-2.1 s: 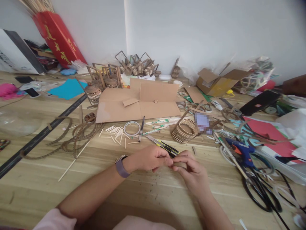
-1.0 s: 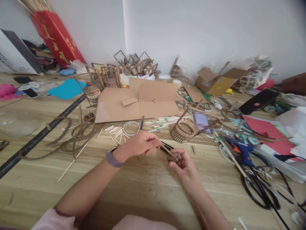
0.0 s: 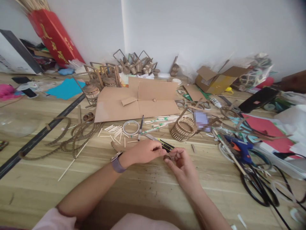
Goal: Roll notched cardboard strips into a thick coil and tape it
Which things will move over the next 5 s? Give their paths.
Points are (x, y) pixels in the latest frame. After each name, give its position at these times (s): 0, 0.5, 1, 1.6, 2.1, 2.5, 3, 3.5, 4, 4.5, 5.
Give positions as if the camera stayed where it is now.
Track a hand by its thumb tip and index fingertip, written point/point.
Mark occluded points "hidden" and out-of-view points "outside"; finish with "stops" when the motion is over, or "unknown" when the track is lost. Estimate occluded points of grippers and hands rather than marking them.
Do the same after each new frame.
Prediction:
notched cardboard strip coil: (168, 157) (168, 160) (169, 157) (169, 161) (167, 159) (169, 158) (171, 157) (166, 157) (169, 163) (171, 159) (171, 163)
left hand: (166, 151)/(157, 157) (167, 148)/(157, 155) (162, 143)/(152, 150) (163, 159)/(159, 163) (163, 156)/(157, 159) (173, 159)/(162, 162) (175, 156)/(162, 163) (168, 157)/(162, 159) (176, 162)/(163, 164) (177, 159)/(167, 162) (175, 161)/(168, 165)
right hand: (165, 158)/(171, 154) (160, 163)/(163, 161) (166, 159)/(169, 154) (165, 160)/(165, 162) (166, 162)/(168, 157) (167, 160)/(173, 154) (168, 160)/(172, 153) (167, 159)/(165, 156) (167, 165)/(168, 163) (168, 160)/(166, 157) (167, 162)/(167, 160)

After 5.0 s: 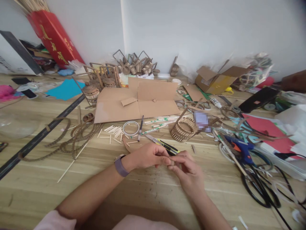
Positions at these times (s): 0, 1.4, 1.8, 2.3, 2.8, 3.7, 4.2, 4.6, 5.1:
notched cardboard strip coil: (171, 164) (171, 161) (171, 163) (171, 161) (171, 163) (167, 158) (171, 164) (172, 160) (172, 164)
right hand: (168, 163)/(168, 161) (166, 162)/(165, 159) (167, 163)/(167, 160) (167, 162)/(166, 158) (167, 163)/(166, 160) (167, 161)/(161, 157) (166, 165)/(165, 161) (166, 161)/(164, 157) (167, 165)/(166, 161)

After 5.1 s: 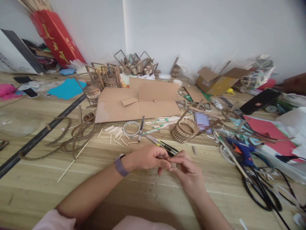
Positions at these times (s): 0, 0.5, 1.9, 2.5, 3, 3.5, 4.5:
notched cardboard strip coil: (173, 165) (174, 164) (165, 158) (174, 166) (165, 156) (173, 165) (175, 166)
left hand: (177, 167)/(168, 169) (177, 167)/(170, 173) (178, 166)/(165, 166) (175, 168)/(171, 175) (173, 163)/(164, 167) (175, 166)/(172, 172) (177, 168)/(172, 173)

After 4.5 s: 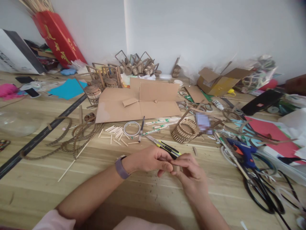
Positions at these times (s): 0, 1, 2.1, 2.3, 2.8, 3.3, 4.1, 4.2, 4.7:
notched cardboard strip coil: (176, 167) (169, 157) (172, 162) (167, 157) (172, 165) (171, 160) (174, 164) (174, 164) (166, 159)
left hand: (178, 169)/(173, 174) (169, 163)/(174, 155) (175, 163)/(170, 166) (170, 163)/(165, 163) (176, 166)/(171, 168) (174, 162)/(167, 166) (177, 167)/(173, 172) (178, 166)/(172, 169) (180, 169)/(169, 167)
right hand: (171, 169)/(170, 164) (171, 159)/(168, 157) (169, 163)/(168, 159) (169, 162)/(165, 158) (170, 165)/(168, 161) (170, 162)/(168, 157) (172, 166)/(170, 161) (172, 164)/(169, 159) (170, 164)/(166, 161)

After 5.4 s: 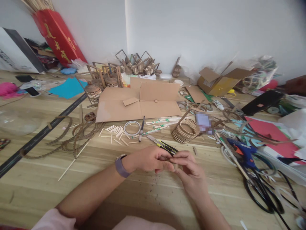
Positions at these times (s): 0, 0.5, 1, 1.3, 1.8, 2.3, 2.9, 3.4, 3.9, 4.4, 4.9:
notched cardboard strip coil: (174, 165) (164, 159) (173, 167) (174, 167) (164, 156) (172, 156) (177, 154) (175, 155) (175, 158) (171, 156) (172, 165)
left hand: (181, 169)/(171, 171) (174, 169)/(166, 170) (178, 171)/(167, 173) (179, 171)/(172, 174) (171, 163)/(167, 164) (178, 166)/(176, 150) (173, 156)/(176, 156) (172, 159)/(176, 157) (175, 157)/(173, 158) (174, 154)/(170, 159) (173, 169)/(172, 172)
right hand: (171, 166)/(169, 162) (169, 164)/(163, 160) (169, 168)/(168, 164) (169, 169)/(169, 164) (170, 163)/(164, 156) (172, 159)/(172, 157) (173, 158)/(172, 159) (171, 157)/(173, 165) (173, 160)/(178, 161) (172, 169)/(178, 172) (169, 164)/(174, 162)

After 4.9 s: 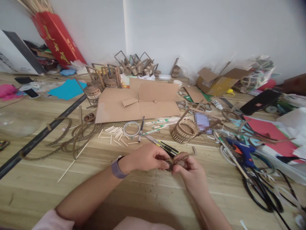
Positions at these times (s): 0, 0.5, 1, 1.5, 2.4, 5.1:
notched cardboard strip coil: (171, 165) (169, 158) (173, 155) (168, 159) (170, 157) hidden
left hand: (172, 169)/(171, 172) (162, 161)/(166, 166) (168, 155)/(166, 162) (160, 158)/(161, 165) (162, 158)/(165, 162) outside/(150, 211)
right hand: (169, 165)/(173, 162) (164, 163)/(169, 168) (170, 157)/(170, 161) (166, 162)/(167, 166) (167, 161)/(167, 163) (203, 159)/(199, 160)

